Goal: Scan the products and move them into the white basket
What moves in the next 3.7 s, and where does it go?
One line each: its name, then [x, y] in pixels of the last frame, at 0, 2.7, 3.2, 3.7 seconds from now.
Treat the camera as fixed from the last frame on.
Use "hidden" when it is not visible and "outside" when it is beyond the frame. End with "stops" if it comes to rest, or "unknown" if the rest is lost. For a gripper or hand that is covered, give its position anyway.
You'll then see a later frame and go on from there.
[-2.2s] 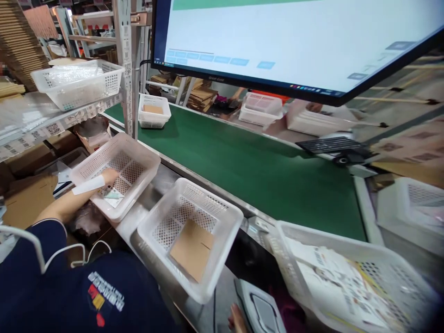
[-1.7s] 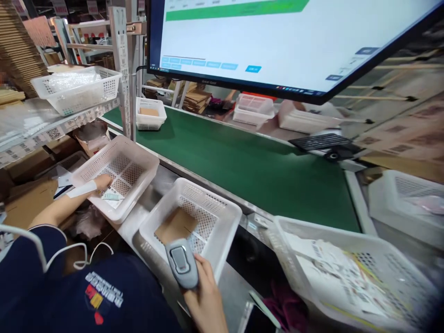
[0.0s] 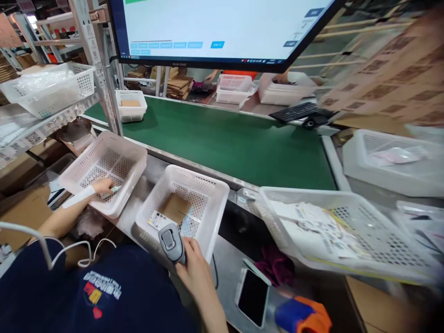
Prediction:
gray handheld barcode scanner: [171, 242] hidden outside outside
flat brown cardboard piece: hidden [115, 183] [111, 176] [184, 217]

